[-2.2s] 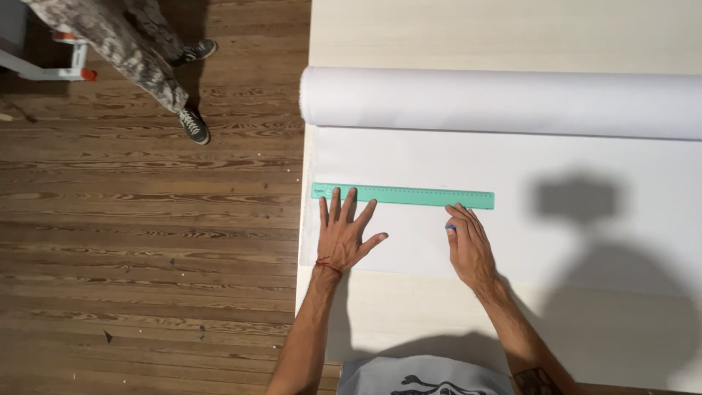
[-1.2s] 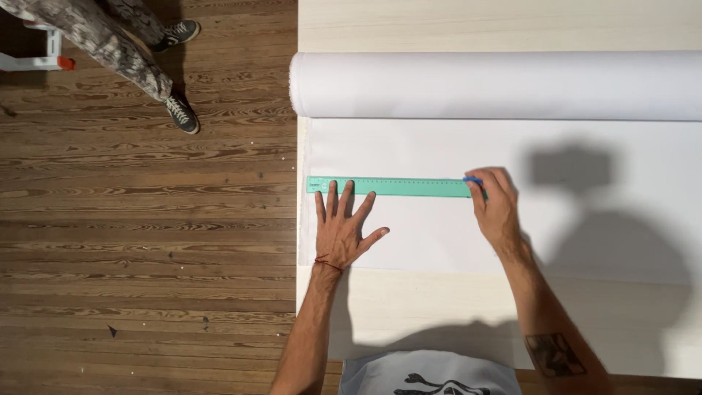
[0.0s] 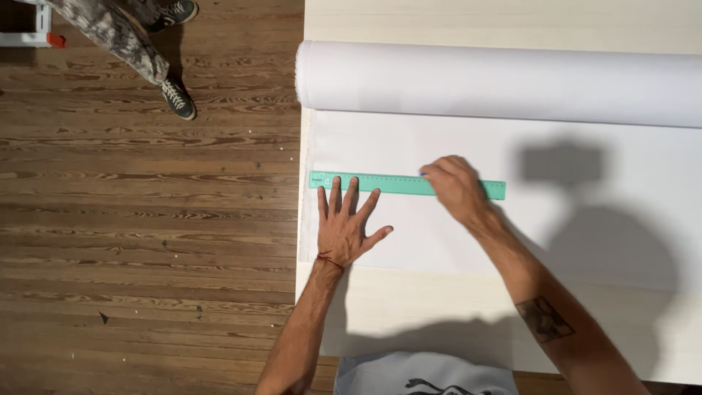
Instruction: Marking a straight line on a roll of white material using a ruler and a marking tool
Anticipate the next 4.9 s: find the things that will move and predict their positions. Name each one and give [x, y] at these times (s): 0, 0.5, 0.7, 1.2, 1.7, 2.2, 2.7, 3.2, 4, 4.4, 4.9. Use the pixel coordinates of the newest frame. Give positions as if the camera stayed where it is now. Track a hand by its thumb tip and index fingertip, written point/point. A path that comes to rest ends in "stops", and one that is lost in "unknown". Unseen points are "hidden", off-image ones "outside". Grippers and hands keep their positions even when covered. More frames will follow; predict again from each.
green plastic ruler: [408, 185] [409, 187] [410, 186] [523, 205] [546, 193] [551, 192] [552, 191] [551, 191] [551, 191] [555, 191] [670, 208]
blue tailor's chalk: [424, 173] [361, 175] [334, 176] [611, 240] [647, 221] [586, 182] [582, 181] [580, 180] [504, 176] [528, 141] outside
left hand: [393, 228]/[379, 190] [392, 231]/[378, 198] [391, 230]/[378, 196] [506, 254]/[493, 208] [534, 244]/[519, 199] [536, 241]/[521, 196] [537, 242]/[521, 197] [536, 241]/[522, 196] [535, 240]/[521, 197] [538, 240]/[523, 196] [649, 258]/[635, 211]
right hand: [424, 175]/[420, 172] [305, 169]/[314, 172] [333, 181]/[327, 172] [609, 242]/[619, 237] [646, 221]/[650, 216] [587, 183]/[582, 177] [583, 184]/[579, 177] [583, 179]/[576, 174] [506, 176]/[499, 173] [527, 144]/[528, 132] outside

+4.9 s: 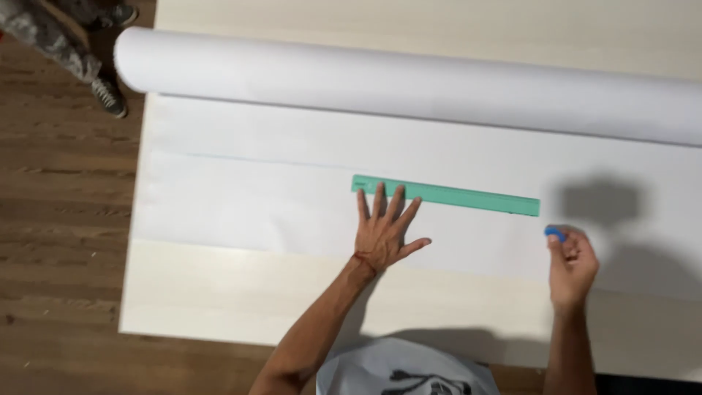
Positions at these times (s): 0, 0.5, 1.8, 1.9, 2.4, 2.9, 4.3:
green plastic ruler: [445, 195] [472, 193] [470, 193] [469, 193] [490, 200] [589, 205] [602, 207]
blue tailor's chalk: [555, 234] [604, 217] [416, 176] [386, 173] [548, 227] [645, 239] [663, 202]
left hand: [431, 241]/[419, 198] [455, 241]/[445, 196] [453, 238]/[438, 203] [451, 240]/[438, 202] [469, 243]/[460, 204] [572, 252]/[557, 209] [586, 256]/[573, 210]
right hand: [554, 235]/[558, 230] [603, 218]/[608, 213] [414, 179]/[413, 177] [386, 176]/[386, 173] [550, 229]/[553, 221] [642, 241]/[648, 237] [665, 203]/[658, 199]

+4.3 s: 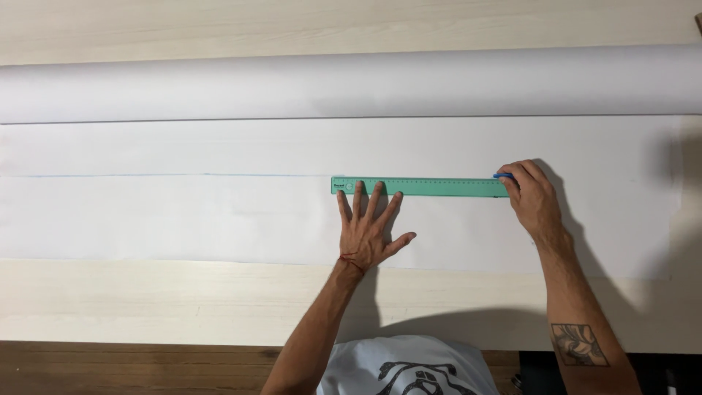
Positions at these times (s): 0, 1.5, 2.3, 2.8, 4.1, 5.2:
green plastic ruler: [428, 188] [427, 188] [572, 196] [577, 194] stops
blue tailor's chalk: [502, 176] [365, 159] [683, 217] [661, 174] [644, 178] [635, 179]
left hand: [415, 237]/[402, 193] [412, 238]/[400, 198] [558, 245]/[540, 200] [562, 242]/[545, 200] stops
right hand: [503, 176]/[499, 173] [358, 164]/[359, 157] [682, 219]/[687, 212] [659, 176]/[663, 168] [645, 180]/[636, 173] [639, 172]/[636, 172]

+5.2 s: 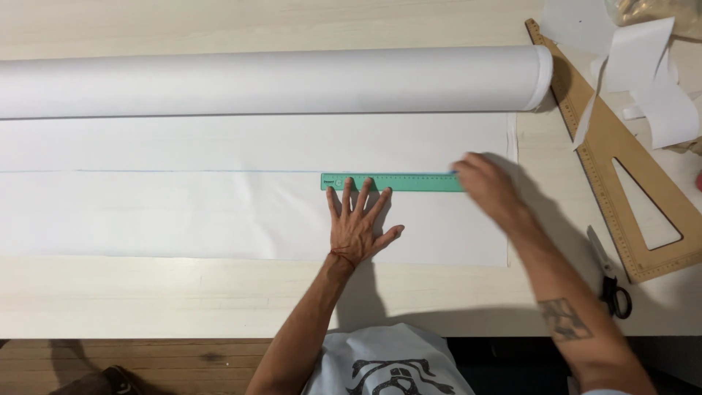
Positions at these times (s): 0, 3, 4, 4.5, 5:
green plastic ruler: [412, 182] [373, 241] [453, 218] [455, 220] [470, 219]
blue tailor's chalk: [454, 171] hidden [534, 243] [525, 247] [520, 247]
left hand: [401, 229]/[390, 190] [332, 239]/[336, 224] [388, 247]/[381, 221] [395, 252]/[393, 228] [411, 255]/[407, 229]
right hand: [457, 165]/[454, 165] [469, 184]/[481, 188] [531, 240]/[533, 226] [519, 244]/[522, 234] [515, 245]/[518, 238]

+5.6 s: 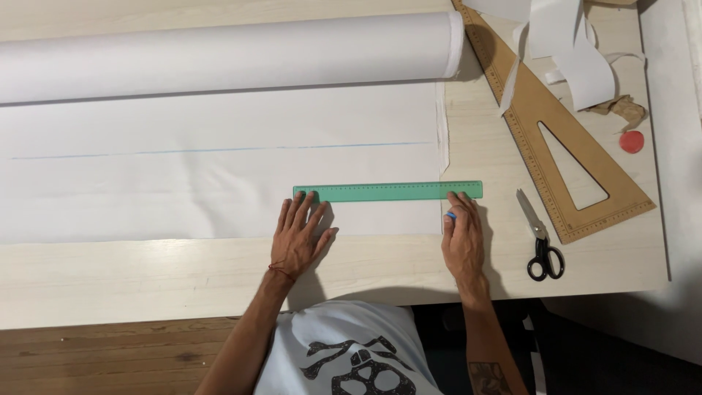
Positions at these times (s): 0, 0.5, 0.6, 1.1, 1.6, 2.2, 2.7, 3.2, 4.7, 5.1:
blue tailor's chalk: [451, 215] [450, 214] [451, 215] [452, 215] [452, 217] [453, 217] [457, 176] [412, 166] [459, 166] [380, 182]
left hand: [336, 229]/[327, 203] [335, 227]/[327, 201] [335, 228]/[327, 202] [337, 230]/[330, 202] [349, 236]/[344, 207] stops
right hand: [445, 214]/[448, 212] [445, 214]/[446, 211] [445, 213]/[447, 211] [446, 214]/[448, 212] [447, 214]/[448, 210] [447, 215]/[449, 209] [458, 178]/[453, 166] [411, 171]/[412, 158] [458, 167]/[462, 159] [376, 189]/[377, 180]

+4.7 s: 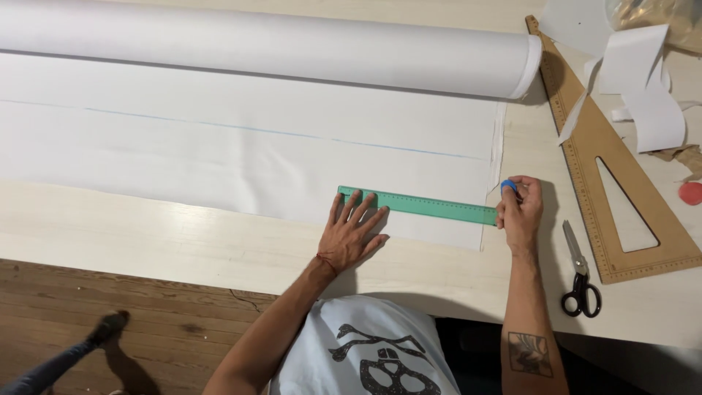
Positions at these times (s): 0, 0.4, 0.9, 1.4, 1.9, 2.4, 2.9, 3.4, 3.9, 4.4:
blue tailor's chalk: [509, 187] [426, 189] [419, 191] [423, 192] [423, 191] [424, 193] [495, 151] [515, 169] [406, 160] [350, 182]
left hand: [388, 237]/[388, 209] [388, 237]/[388, 209] [388, 237]/[388, 208] [387, 236]/[387, 208] [387, 236]/[387, 209] [387, 237]/[388, 210] [385, 238]/[386, 208] [385, 238]/[385, 209] [388, 249]/[385, 210] [387, 252]/[385, 211]
right hand: [508, 187]/[512, 179] [421, 195]/[422, 186] [417, 197]/[416, 188] [419, 196]/[420, 187] [419, 195]/[421, 187] [419, 197]/[421, 190] [495, 154]/[502, 150] [515, 173]/[524, 168] [407, 164]/[411, 155] [349, 187]/[351, 177]

